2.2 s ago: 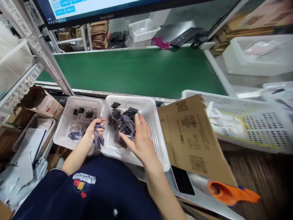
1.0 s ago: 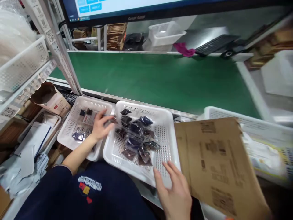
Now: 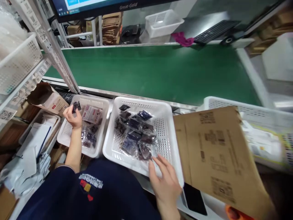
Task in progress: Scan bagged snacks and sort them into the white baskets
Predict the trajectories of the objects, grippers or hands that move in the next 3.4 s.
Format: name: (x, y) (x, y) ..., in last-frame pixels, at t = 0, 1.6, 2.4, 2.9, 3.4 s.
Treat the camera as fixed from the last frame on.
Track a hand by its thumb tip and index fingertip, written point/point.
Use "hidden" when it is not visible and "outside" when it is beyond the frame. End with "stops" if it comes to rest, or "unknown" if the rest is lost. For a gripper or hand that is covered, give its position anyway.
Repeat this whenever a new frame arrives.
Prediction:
handful of dark snack packets: (93, 128) (112, 122) (130, 136) stops
left hand: (76, 109)/(72, 106) (113, 123)/(107, 112) (90, 136)/(95, 132) (107, 132)/(107, 119) (98, 156)/(97, 145)

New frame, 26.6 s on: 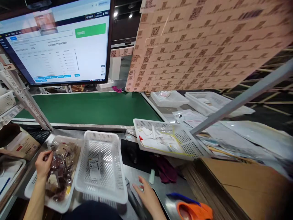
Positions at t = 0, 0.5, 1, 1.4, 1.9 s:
bunch of reddish-brown snack packets: (57, 173) (78, 184) (90, 206) (93, 210) (94, 205)
cream-colored snack packet: hidden (85, 167) (101, 196) (111, 173) (97, 161)
left hand: (52, 153)/(51, 152) (76, 164)/(74, 164) (94, 185)/(94, 170) (99, 192)/(99, 189) unknown
right hand: (134, 183)/(136, 178) (102, 167)/(99, 160) (102, 186)/(104, 181) (116, 166)/(118, 167) (104, 192)/(101, 191)

